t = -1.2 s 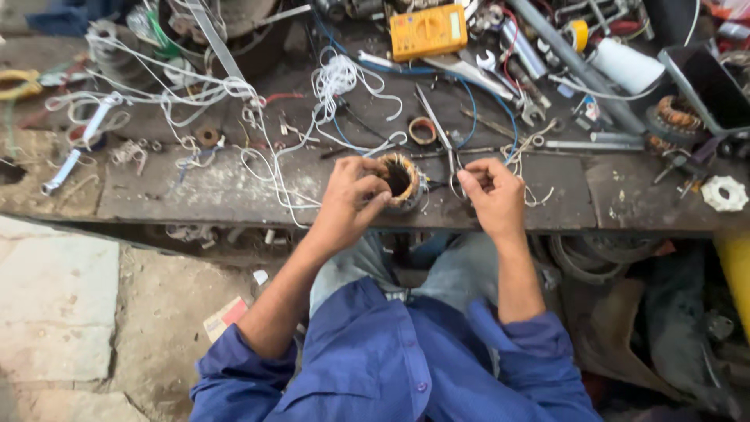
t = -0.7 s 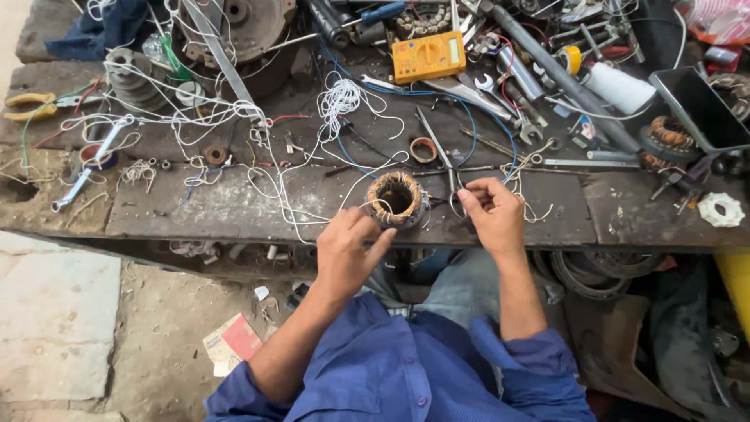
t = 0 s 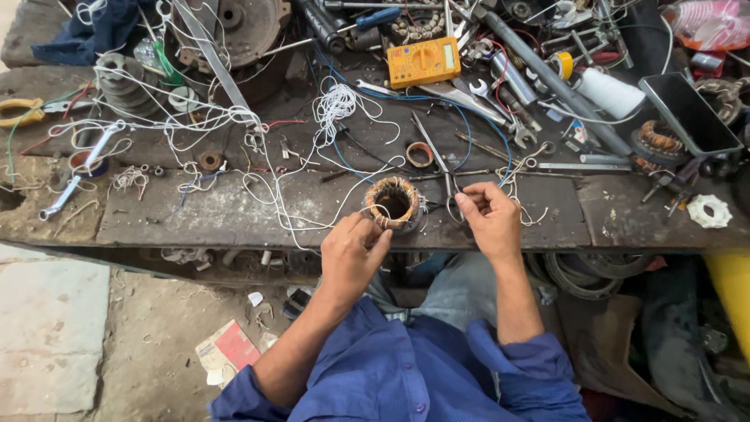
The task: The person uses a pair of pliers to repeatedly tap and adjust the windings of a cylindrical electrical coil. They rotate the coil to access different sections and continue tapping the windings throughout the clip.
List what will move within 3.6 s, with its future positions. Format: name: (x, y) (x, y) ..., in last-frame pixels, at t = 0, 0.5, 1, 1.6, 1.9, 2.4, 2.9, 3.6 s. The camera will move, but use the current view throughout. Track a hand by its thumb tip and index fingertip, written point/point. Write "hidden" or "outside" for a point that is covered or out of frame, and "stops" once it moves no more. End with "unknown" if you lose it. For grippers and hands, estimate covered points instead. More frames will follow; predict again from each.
left hand: (388, 233)/(377, 236) (388, 232)/(383, 231) (385, 233)/(379, 235) (384, 229)/(377, 230) (388, 227)/(381, 227) (386, 225)/(383, 221) (388, 221)/(385, 214) (379, 233)/(385, 220)

